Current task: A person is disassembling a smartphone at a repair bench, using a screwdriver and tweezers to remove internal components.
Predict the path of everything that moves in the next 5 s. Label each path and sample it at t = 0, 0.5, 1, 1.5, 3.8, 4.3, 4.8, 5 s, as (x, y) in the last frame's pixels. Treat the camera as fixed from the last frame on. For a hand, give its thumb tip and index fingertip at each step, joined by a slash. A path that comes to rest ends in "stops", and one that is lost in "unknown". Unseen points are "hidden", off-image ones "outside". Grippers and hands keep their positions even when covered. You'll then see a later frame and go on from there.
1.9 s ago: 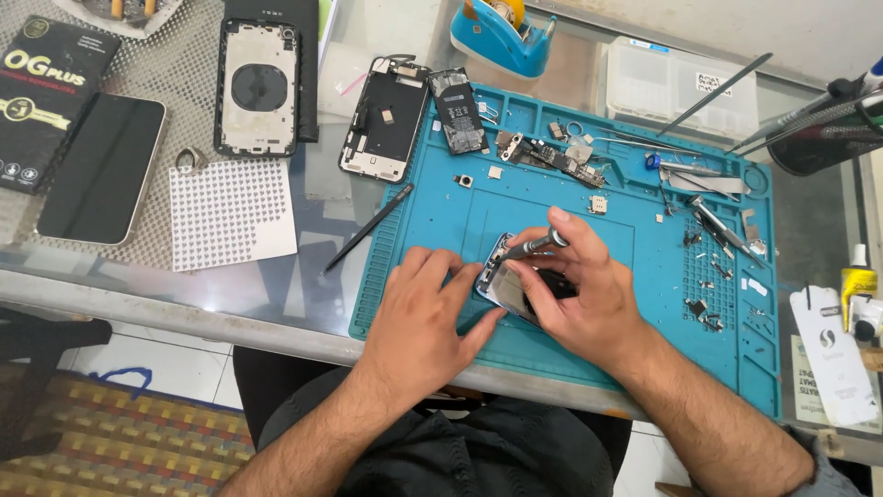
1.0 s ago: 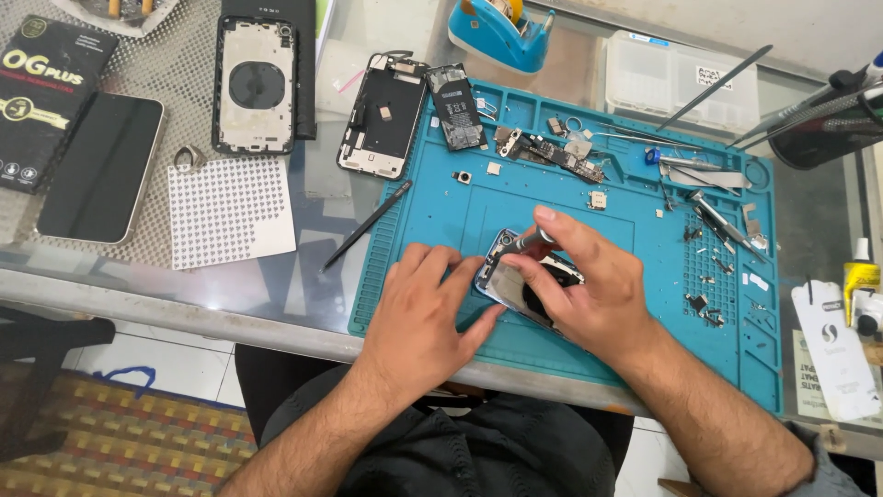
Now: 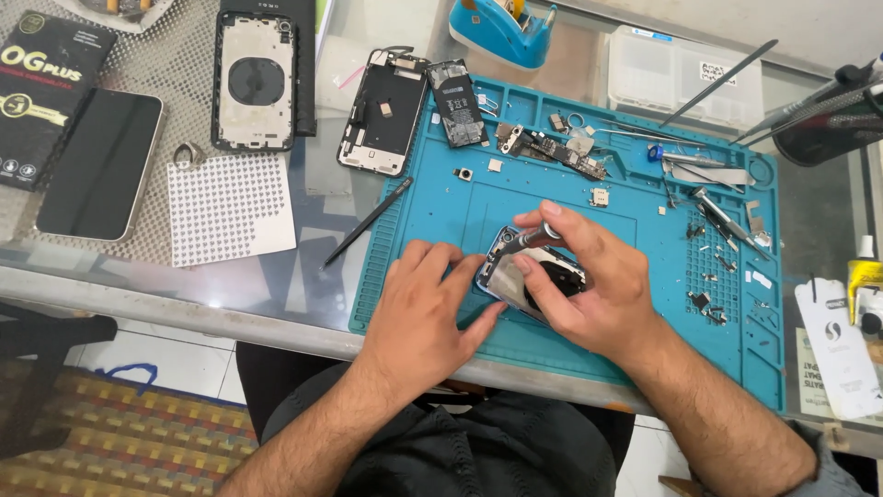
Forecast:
gray precision screwdriver: (526, 240) (530, 243) (525, 245) (525, 246) hidden outside (730, 158) (702, 159)
left hand: (494, 307)/(480, 260) (493, 306)/(481, 260) (494, 306)/(480, 262) (493, 308)/(481, 261) outside unknown
right hand: (521, 253)/(540, 200) (523, 254)/(544, 208) (519, 253)/(534, 211) (518, 255)/(531, 217) unknown

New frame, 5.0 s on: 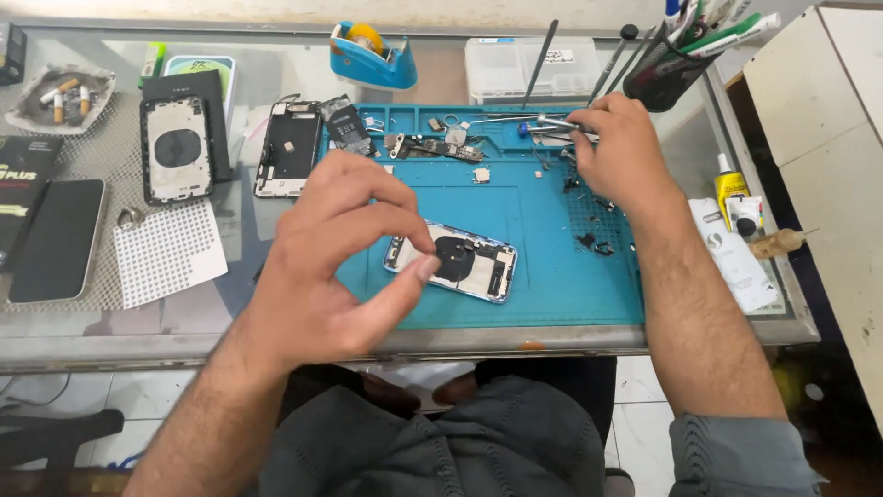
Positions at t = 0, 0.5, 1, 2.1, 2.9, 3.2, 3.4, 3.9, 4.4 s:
gray precision screwdriver: (563, 124) (558, 142) (557, 137) (551, 126) stops
left hand: (433, 258)/(426, 258) (418, 180)/(413, 185) (399, 177)/(391, 182) (437, 260)/(443, 247) (434, 259)/(448, 256) (434, 255)/(445, 257) (435, 256)/(447, 254) (438, 261)/(440, 244) (433, 257)/(438, 245)
right hand: (575, 133)/(568, 119) (574, 139)/(560, 130) (565, 137)/(556, 131) (490, 248)/(470, 232) (496, 279)/(491, 273) (494, 274)/(485, 270) (491, 275)/(478, 271) (480, 263)/(463, 235) (471, 276)/(462, 246)

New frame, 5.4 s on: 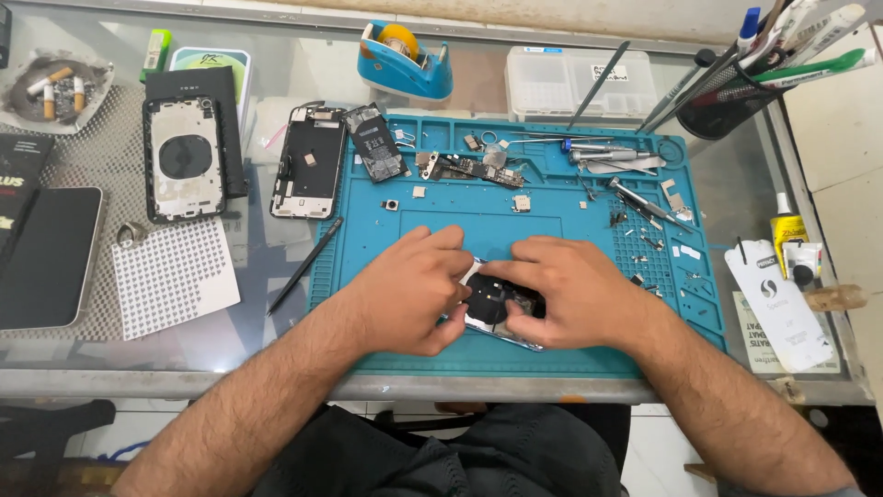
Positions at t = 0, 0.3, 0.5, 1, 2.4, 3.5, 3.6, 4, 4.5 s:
blue phone housing: (488, 301) (484, 299) (483, 295) (477, 293) (477, 290) (495, 266) (497, 266) (493, 263) (485, 253)
left hand: (458, 309)/(439, 309) (449, 308)/(439, 308) (446, 310)/(439, 313) (415, 247)/(444, 257) (334, 170)/(362, 144) (439, 232)/(483, 213) (449, 256)/(491, 226) (472, 302)/(496, 225) (471, 287)/(488, 212)
right hand: (508, 308)/(487, 273) (505, 310)/(480, 281) (498, 317)/(480, 296) (489, 325)/(473, 299) (497, 336)/(487, 255) (505, 318)/(500, 224) (506, 317)/(501, 225) (503, 318)/(500, 225) (499, 313)/(498, 214)

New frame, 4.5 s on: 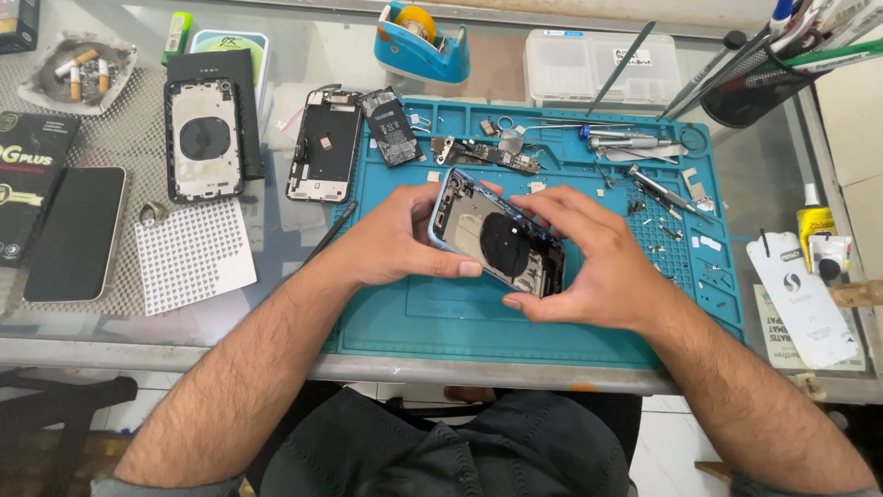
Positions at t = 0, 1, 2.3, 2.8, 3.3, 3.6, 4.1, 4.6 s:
blue phone housing: (498, 237) (497, 235) (497, 227) (500, 226) (506, 204) (401, 182) (166, 292) (191, 286)
left hand: (483, 271)/(502, 197) (471, 291)/(504, 189) (485, 270)/(503, 192) (489, 263)/(501, 215) (486, 220)/(509, 226) (349, 189)/(377, 170) (199, 312)/(142, 251) (226, 301)/(181, 283)
right hand: (511, 298)/(512, 199) (502, 291)/(547, 171) (513, 286)/(527, 185) (515, 279)/(527, 182) (497, 269)/(533, 168) (523, 249)/(567, 147) (519, 244)/(549, 159) (519, 246)/(547, 159)

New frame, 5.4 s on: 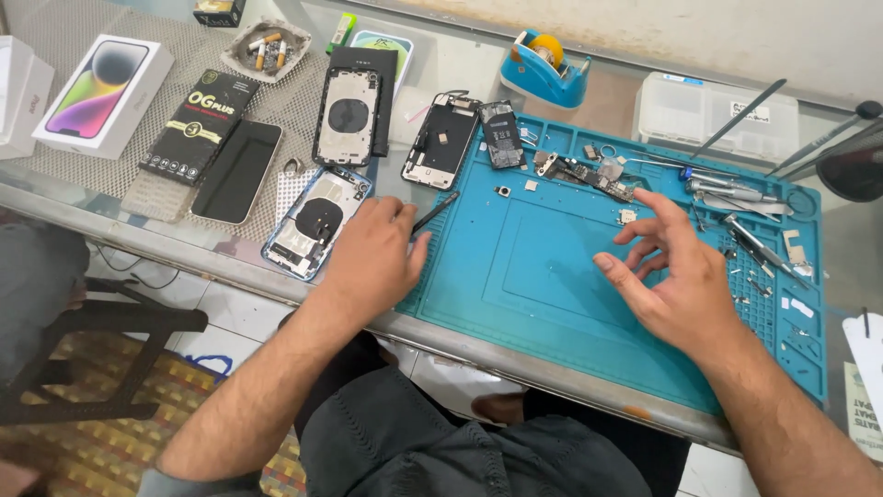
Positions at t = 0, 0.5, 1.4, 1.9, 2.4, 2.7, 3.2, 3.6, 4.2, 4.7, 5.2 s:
black tweezers: (426, 220) (409, 219) (382, 219) stops
black phone housing: (346, 117) (346, 117) (349, 115) (351, 110) (591, 215) (648, 206) (641, 200) (617, 210) (616, 209) (623, 210) (604, 236)
left hand: (426, 235)/(412, 212) (394, 240)/(384, 247) (368, 113)/(327, 104) (377, 120)/(340, 119) (582, 261)/(583, 160) (636, 247)/(659, 143) (576, 146)/(612, 164) (583, 152)/(618, 163) (583, 164)/(624, 168) (592, 183)/(617, 183) (586, 212)/(633, 220)
right hand: (603, 262)/(635, 191) (598, 267)/(627, 196) (599, 268)/(625, 200) (604, 267)/(629, 202) (700, 209)/(660, 189) (738, 192)/(700, 195) (741, 186)/(704, 185) (720, 195)/(671, 191) (725, 200)/(670, 194) (735, 204)/(676, 194) (701, 207)/(659, 209)

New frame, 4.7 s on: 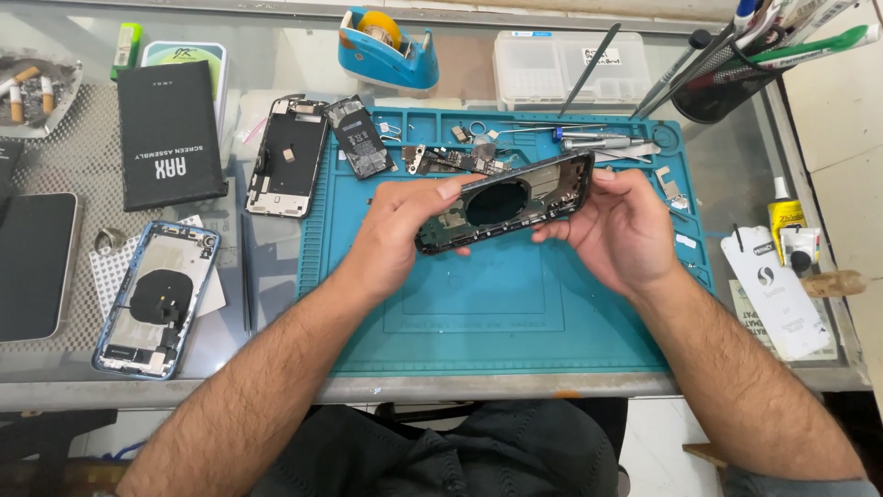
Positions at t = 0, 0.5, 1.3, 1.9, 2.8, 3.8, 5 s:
black tweezers: (246, 273) (246, 273) (246, 273) (246, 273) (246, 273) (180, 228) (508, 228)
black phone housing: (502, 203) (491, 235) (418, 190) (400, 190) (469, 258) (440, 281) (451, 258)
left hand: (457, 190)/(486, 178) (456, 228)/(511, 218) (383, 139)/(454, 149) (345, 135)/(432, 132) (459, 187)/(502, 255) (436, 154)/(453, 132) (456, 194)/(492, 219)
right hand: (606, 172)/(549, 175) (576, 180)/(538, 192) (642, 174)/(638, 168) (744, 198)/(746, 191) (407, 158)/(404, 145) (230, 207)/(198, 211) (510, 231)/(499, 222)

